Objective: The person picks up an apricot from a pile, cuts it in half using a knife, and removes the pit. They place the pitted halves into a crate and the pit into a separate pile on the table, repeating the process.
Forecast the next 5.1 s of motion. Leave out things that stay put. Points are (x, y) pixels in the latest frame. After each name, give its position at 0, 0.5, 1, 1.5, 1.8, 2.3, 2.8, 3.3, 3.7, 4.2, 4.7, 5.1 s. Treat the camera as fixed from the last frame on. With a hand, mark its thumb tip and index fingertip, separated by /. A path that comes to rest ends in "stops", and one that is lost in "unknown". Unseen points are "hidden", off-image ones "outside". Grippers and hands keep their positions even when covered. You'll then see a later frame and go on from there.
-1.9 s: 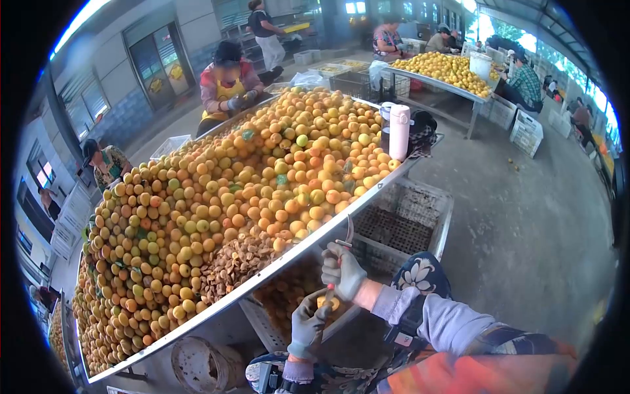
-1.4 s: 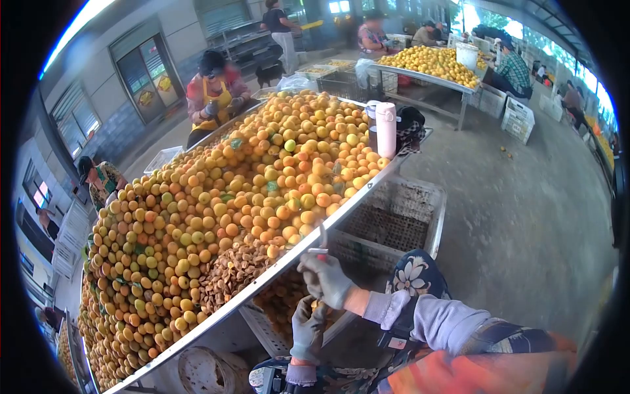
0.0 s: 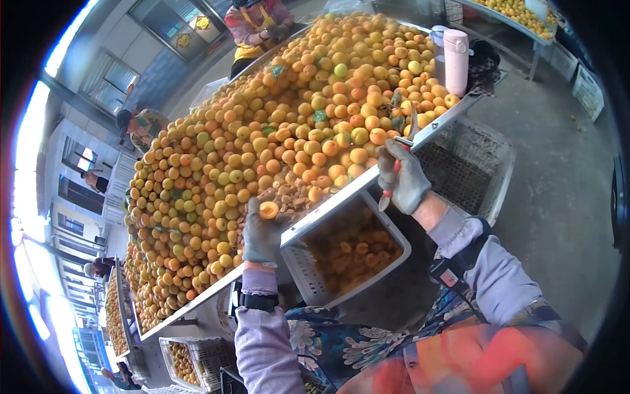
red-handled curved knife: (400, 158) (402, 157) (411, 150) (415, 146) (406, 150) (365, 245) (358, 267) (355, 235) (348, 233) (367, 221) (362, 245) (358, 267)
halved orange apricot: (268, 210) (319, 243) hidden hidden hidden hidden hidden hidden hidden hidden hidden hidden
orange apricot: hidden hidden hidden hidden (309, 141) (323, 255) (329, 265) (342, 272) (346, 273) (348, 270) (335, 267) (337, 265)
left hand: (271, 205)/(272, 198) (319, 237)/(320, 225) (315, 177)/(308, 162) (329, 161)/(322, 142) (316, 148)/(308, 135) (332, 267)/(320, 240) (336, 277)/(329, 250) (348, 284)/(343, 258) (352, 284)/(349, 261) (355, 282)/(350, 262) (346, 280)/(333, 253) (347, 273)/(335, 251)
right hand: (390, 141)/(384, 151) (390, 141)/(384, 154) (399, 139)/(391, 149) (401, 138)/(393, 149) (390, 147)/(385, 159) (359, 257)/(359, 257) (354, 282)/(357, 280) (328, 243)/(319, 247) (322, 234)/(311, 232) (349, 207)/(350, 211) (354, 265)/(354, 256) (363, 279)/(364, 271)

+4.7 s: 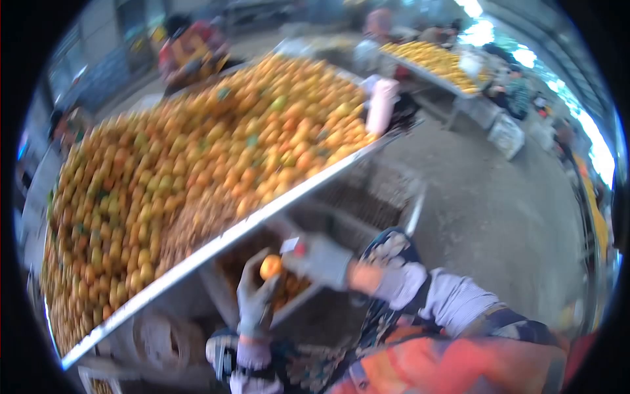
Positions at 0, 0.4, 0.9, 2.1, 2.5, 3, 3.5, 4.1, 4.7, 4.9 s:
red-handled curved knife: (295, 247) (292, 271) (305, 274) (288, 278) (288, 271) (286, 269) (278, 276) (310, 262) (286, 248) (289, 250)
left hand: (285, 277)/(269, 254) (282, 275)/(268, 256) (293, 280)/(279, 261) (268, 268)/(265, 255) (269, 263)/(265, 253) (271, 262)/(265, 253) (265, 259)/(268, 257) (274, 267)/(264, 253) (279, 269)/(276, 264) (260, 268)/(272, 264)
right hand: (289, 267)/(287, 259) (297, 283)/(297, 275) (308, 281)/(307, 278) (285, 283)/(282, 279) (285, 280)/(284, 276) (281, 279)/(280, 276) (274, 283)/(273, 281) (293, 272)/(288, 269) (272, 255)/(269, 258) (273, 261)/(271, 260)

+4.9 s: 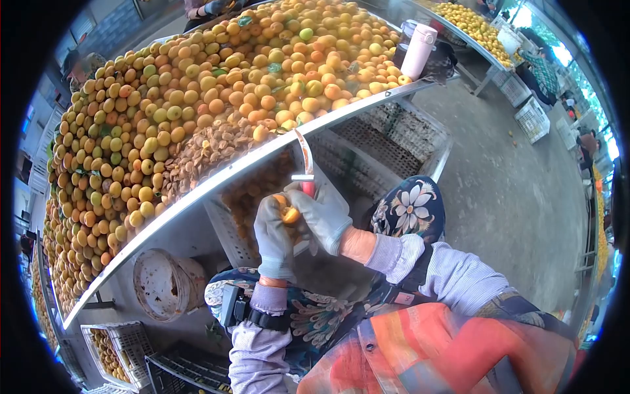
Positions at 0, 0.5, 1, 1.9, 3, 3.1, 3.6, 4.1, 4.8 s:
red-handled curved knife: (308, 183) (303, 194) (309, 189) (321, 149) (298, 188) (297, 186) (283, 111) (359, 99) (399, 95)
orange apricot: (285, 209) (278, 211) (270, 212) (307, 234) (290, 222) (290, 222) (278, 210) hidden hidden
left hand: (273, 202)/(287, 199) (252, 199)/(282, 191) (235, 203)/(265, 186) (287, 199)/(314, 208) (267, 197)/(294, 205) (270, 197)/(295, 204) (255, 193)/(279, 184) (276, 201)/(270, 197) (323, 90)/(317, 72)
right hand: (289, 195)/(286, 194) (287, 207)/(282, 193) (288, 196)/(286, 192) (302, 141)/(292, 148) (292, 201)/(296, 193) (292, 198)/(296, 191) (266, 123)/(267, 124) (343, 92)/(342, 94) (394, 83)/(380, 84)

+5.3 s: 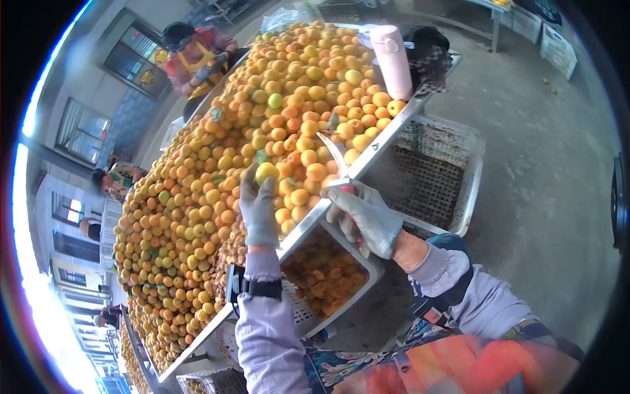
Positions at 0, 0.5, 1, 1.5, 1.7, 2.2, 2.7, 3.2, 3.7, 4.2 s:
red-handled curved knife: (345, 187) (298, 306) (304, 323) (308, 318) (313, 312) (308, 309) (318, 303) (317, 300) (318, 296) (316, 304)
yellow apricot: (267, 174) (268, 306) (276, 323) (275, 321) (278, 320) (275, 315) (294, 300) (291, 298) (291, 298) (301, 295)
left hand: (271, 181)/(264, 169) (277, 318)/(266, 291) (278, 336)/(272, 304) (275, 330)/(271, 304) (276, 329)/(276, 303) (278, 326)/(276, 300) (293, 304)/(290, 290) (297, 303)/(286, 286) (287, 297)/(289, 288) (298, 291)/(302, 288)
right hand: (333, 191)/(326, 199) (296, 317)/(305, 314) (306, 335)/(312, 329) (312, 328)/(313, 321) (316, 319)/(314, 312) (309, 321)/(310, 314) (315, 311)/(312, 300) (312, 311)/(310, 305) (317, 308)/(314, 302) (312, 314)/(313, 312)

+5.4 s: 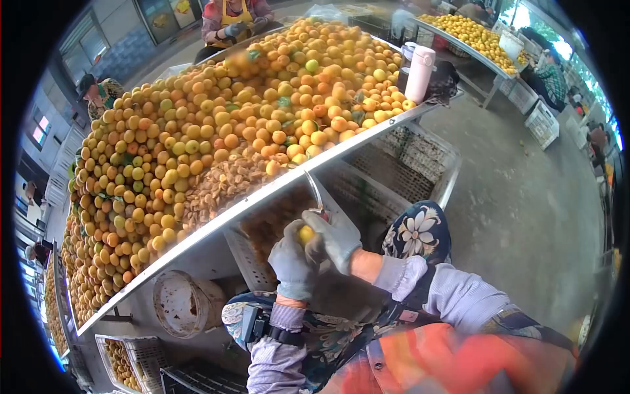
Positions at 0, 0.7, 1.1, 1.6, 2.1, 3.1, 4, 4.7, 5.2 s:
red-handled curved knife: (322, 211) (289, 217) (295, 215) (334, 199) (333, 233) (331, 235) (319, 245) (331, 207) (312, 209)
yellow apricot: (307, 234) (300, 239) (296, 242) (304, 225) (304, 225) (305, 223) (301, 228) (316, 229) (296, 226)
left hand: (323, 235)/(301, 223) (272, 226)/(289, 218) (284, 226)/(301, 225) (296, 227)/(299, 209) (313, 235)/(299, 211) (305, 226)/(308, 219) (302, 225)/(307, 223) (326, 235)/(307, 213) (299, 226)/(297, 220)
right hand: (308, 214)/(305, 220) (280, 221)/(293, 227) (286, 221)/(296, 223) (320, 208)/(321, 209) (328, 245)/(336, 243) (330, 243)/(333, 241) (310, 266)/(315, 268) (316, 212)/(315, 212) (296, 210)/(295, 218)

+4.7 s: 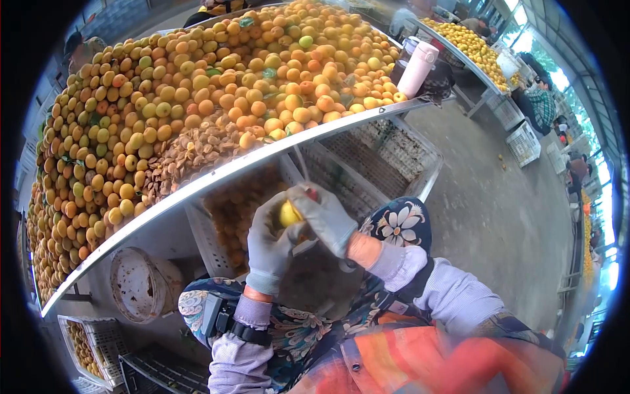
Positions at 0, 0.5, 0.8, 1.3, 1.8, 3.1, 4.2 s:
red-handled curved knife: (310, 190) (289, 190) (271, 197) (287, 172) (278, 182) (309, 173) (308, 179)
yellow apricot: (290, 214) (269, 208) (266, 210) (262, 215) (252, 221) (278, 235) (286, 239)
left hand: (302, 221)/(282, 195) (273, 208)/(270, 201) (252, 208)/(262, 210) (237, 209)/(267, 212) (228, 210)/(266, 205) (245, 209)/(286, 224) (288, 239)/(269, 220)
right hand: (293, 194)/(290, 194) (271, 189)/(269, 198) (256, 193)/(265, 207) (265, 183)/(265, 190) (265, 180)/(268, 185) (299, 150)/(292, 166) (293, 164)/(291, 183)

